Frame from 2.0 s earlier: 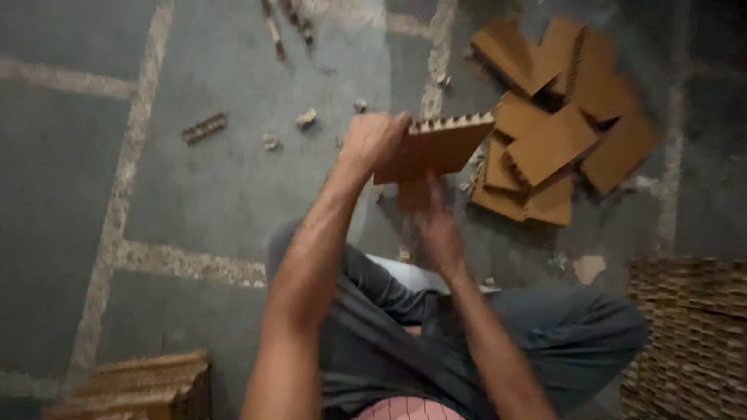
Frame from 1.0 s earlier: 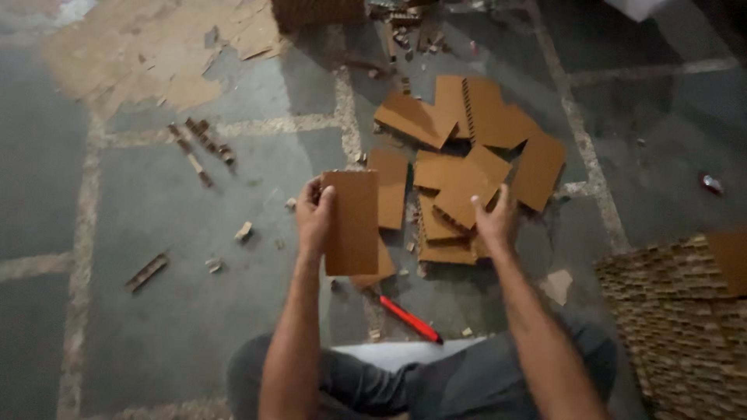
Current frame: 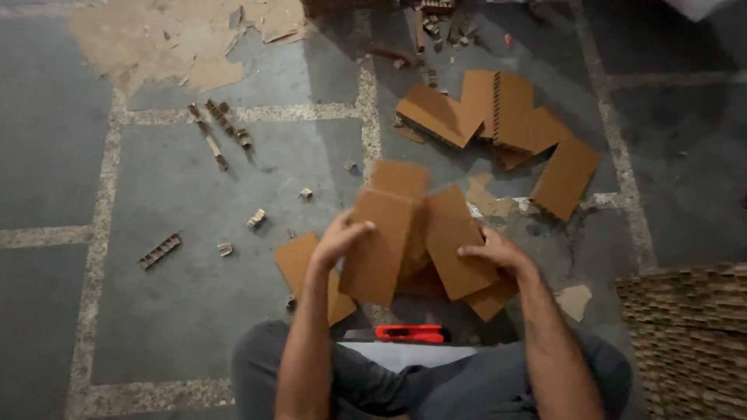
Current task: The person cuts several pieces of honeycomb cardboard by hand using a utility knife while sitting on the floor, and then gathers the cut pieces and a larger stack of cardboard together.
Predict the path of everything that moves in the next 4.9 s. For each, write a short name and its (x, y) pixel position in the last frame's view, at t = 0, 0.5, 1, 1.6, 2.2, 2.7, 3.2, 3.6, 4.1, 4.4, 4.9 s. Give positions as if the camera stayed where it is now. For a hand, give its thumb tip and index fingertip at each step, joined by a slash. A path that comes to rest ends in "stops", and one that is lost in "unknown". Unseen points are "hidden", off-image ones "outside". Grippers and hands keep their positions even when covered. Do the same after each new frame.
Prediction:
bunch of honeycomb cardboard pieces: (378, 243) (352, 268) (366, 261) (336, 251) (329, 250) (283, 252) (286, 245) (272, 248) (269, 247) (309, 238) (380, 229)
bunch of brown cardboard rectangles: (460, 243) (458, 226) (432, 239) (394, 201) (438, 270) (479, 302) (439, 266) (331, 146) (298, 99) (384, 186) (405, 234)
left hand: (371, 224)/(364, 210) (346, 255)/(337, 229) (355, 250)/(348, 230) (328, 247)/(310, 230) (317, 249)/(300, 229) (274, 258)/(246, 244) (281, 251)/(251, 241) (267, 255)/(231, 249) (265, 254)/(229, 249) (310, 236)/(274, 226) (376, 216)/(337, 189)
right hand: (460, 251)/(463, 227) (467, 229)/(475, 203) (425, 242)/(450, 215) (392, 207)/(397, 199) (443, 282)/(445, 217) (474, 280)/(453, 270) (429, 246)/(410, 245) (362, 160)/(323, 111) (303, 127)/(313, 61) (373, 200)/(403, 142) (404, 230)/(415, 205)

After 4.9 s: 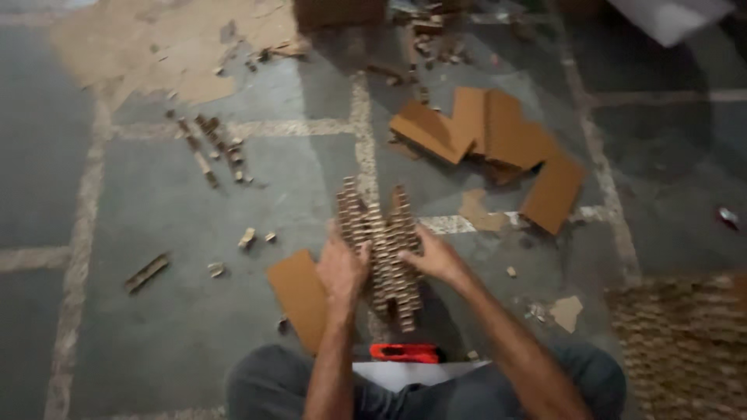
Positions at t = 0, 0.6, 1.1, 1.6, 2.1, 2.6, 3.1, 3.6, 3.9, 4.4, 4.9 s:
bunch of honeycomb cardboard pieces: (376, 254) (366, 256) (366, 254) (370, 251) (372, 247) (368, 251) (391, 252) (392, 249) (395, 252) (398, 257) (416, 250)
bunch of brown cardboard rectangles: (552, 195) (551, 185) (481, 128) (385, 120) (414, 128) (449, 174) (429, 245) (429, 245) (429, 245) hidden hidden
small honeycomb cardboard piece: (528, 146) (528, 146) (528, 146) (528, 146) (528, 146) (528, 146) (528, 146) (452, 138) (469, 163) (458, 257) hidden
left hand: (372, 242)/(330, 216) (393, 258)/(348, 221) (395, 261)/(348, 223) (402, 258)/(351, 222) (402, 253)/(354, 219) (399, 251)/(352, 217) (399, 253)/(352, 220) (402, 250)/(353, 220) (402, 251)/(353, 220) (356, 250)/(330, 242) (372, 290)/(338, 247)
right hand: (399, 254)/(409, 227) (533, 190)/(576, 177) (471, 134)/(491, 127) (382, 132)/(413, 113) (414, 134)/(419, 133) (447, 185)/(479, 131) (459, 182)/(481, 171) (449, 164)/(485, 140) (467, 183)/(493, 149) (445, 247)/(444, 251) (455, 272)/(455, 256)

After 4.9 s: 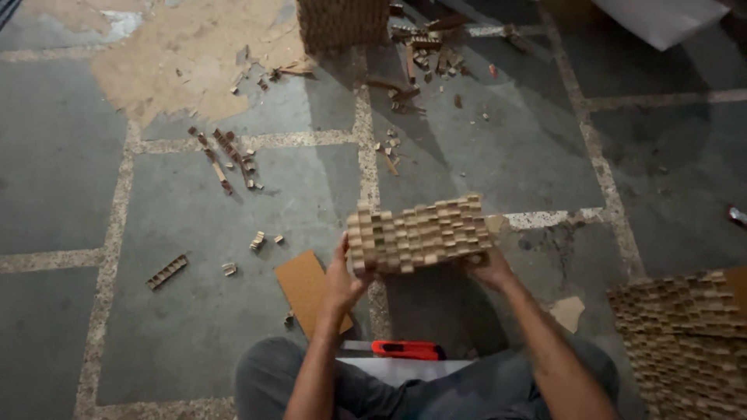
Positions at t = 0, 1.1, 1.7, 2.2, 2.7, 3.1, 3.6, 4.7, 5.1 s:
red utility knife: (404, 349) (404, 349) (404, 349) (404, 349) (404, 349) (404, 349) (404, 349) (404, 349) (377, 356)
bunch of honeycomb cardboard pieces: (418, 236) (407, 246) (414, 227) (407, 231) (669, 196) outside outside hidden hidden
left hand: (375, 268)/(345, 229) (371, 256)/(350, 256) (371, 269)/(346, 237) (361, 275)/(352, 262) (543, 216)/(533, 207) (717, 277)/(710, 298) (720, 282)/(696, 286) (445, 301)/(436, 265) outside
right hand: (456, 260)/(457, 245) (447, 260)/(450, 261) (449, 259)/(462, 237) (443, 269)/(444, 258) (681, 277)/outside outside outside (533, 249)/(553, 225) (386, 359)/(381, 336)

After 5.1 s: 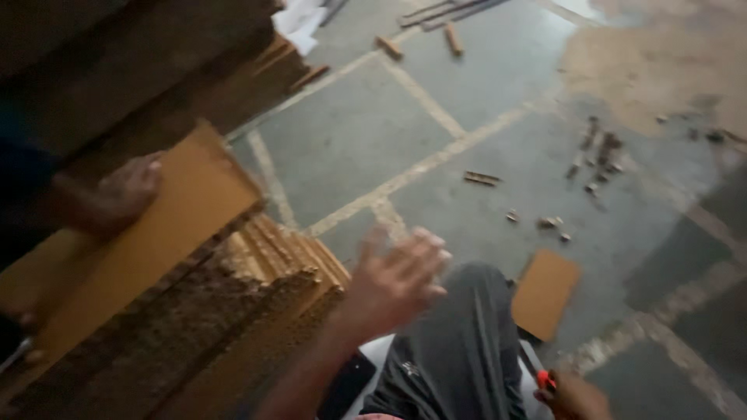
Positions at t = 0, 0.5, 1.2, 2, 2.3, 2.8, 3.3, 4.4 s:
red utility knife: (545, 380) (537, 379) (546, 330) (620, 377) (576, 362) (600, 374) (597, 359) (619, 323)
long honeycomb cardboard strip: (134, 239) (182, 204) outside (527, 215) (500, 228) (457, 205) (467, 192) (517, 228)
flat brown cardboard rectangle: (545, 294) (545, 294) (545, 294) (599, 360) (573, 332) (582, 322) (604, 311) (604, 311)
left hand: (437, 291)/(440, 251) (312, 176)/(276, 146) outside/(645, 110) unknown
right hand: (556, 389)/(568, 373) (536, 375)/(539, 373) (528, 336)/(554, 338) (601, 364)/(633, 378) (567, 361)/(592, 367) (585, 362)/(607, 369) (589, 353)/(610, 356) (611, 365)/(649, 338)

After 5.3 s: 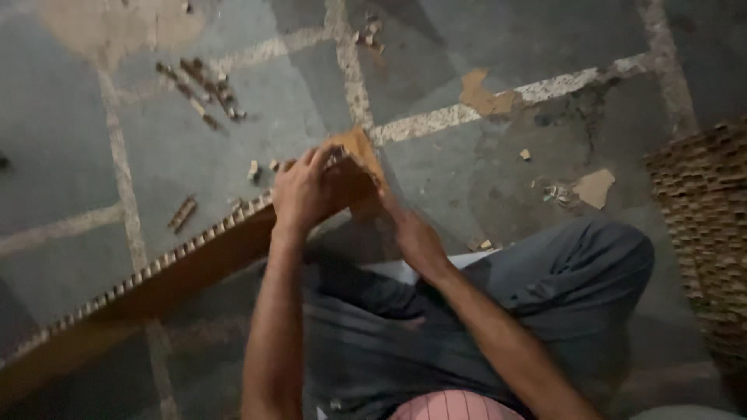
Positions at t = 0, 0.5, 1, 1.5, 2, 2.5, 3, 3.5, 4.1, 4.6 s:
red utility knife: (383, 195) (382, 195) (383, 200) (386, 202) (395, 196) (390, 208) (381, 202) (385, 196) (378, 180) (399, 191)
long honeycomb cardboard strip: (181, 274) (186, 262) (189, 274) (177, 291) (171, 287) (175, 284) (172, 286) (177, 282) (182, 278) (166, 291)
left hand: (336, 175)/(336, 152) (335, 175)/(335, 153) (337, 177)/(337, 157) (343, 185)/(337, 160) (340, 177)/(332, 157) (339, 182)/(333, 160) (341, 185)/(333, 165) (342, 184)/(335, 162) (340, 184)/(334, 163) (326, 191)/(320, 160)
right hand: (387, 228)/(381, 193) (390, 227)/(380, 189) (398, 229)/(385, 199) (394, 222)/(383, 198) (408, 226)/(396, 197) (401, 230)/(394, 202) (392, 229)/(385, 199) (398, 222)/(384, 184) (395, 223)/(386, 186) (411, 222)/(403, 192)

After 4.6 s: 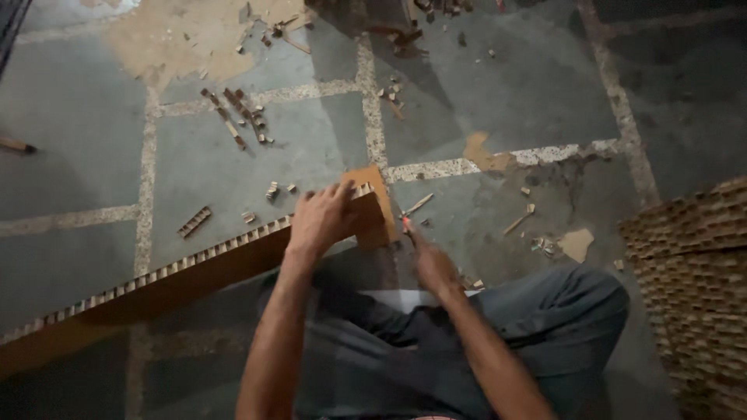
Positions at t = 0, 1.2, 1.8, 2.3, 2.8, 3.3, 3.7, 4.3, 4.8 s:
red utility knife: (406, 223) (376, 194) (371, 182) (398, 236) (417, 227) (393, 199) (371, 187) (397, 224) (425, 215)
long honeycomb cardboard strip: (193, 286) (208, 260) (207, 253) (203, 257) (173, 289) (203, 259) (204, 257) (200, 252) (182, 281)
left hand: (348, 212)/(347, 185) (339, 184)/(329, 171) (333, 180)/(329, 171) (326, 180)/(325, 173) (299, 224)/(290, 216) (342, 186)/(326, 174) (341, 185)/(325, 171) (331, 175)/(320, 168) (297, 212)/(291, 204)
right hand: (414, 252)/(409, 224) (386, 225)/(379, 191) (375, 214)/(371, 181) (405, 245)/(397, 222) (421, 247)/(422, 218) (399, 229)/(399, 194) (383, 218)/(372, 184) (405, 244)/(397, 219) (429, 235)/(421, 204)

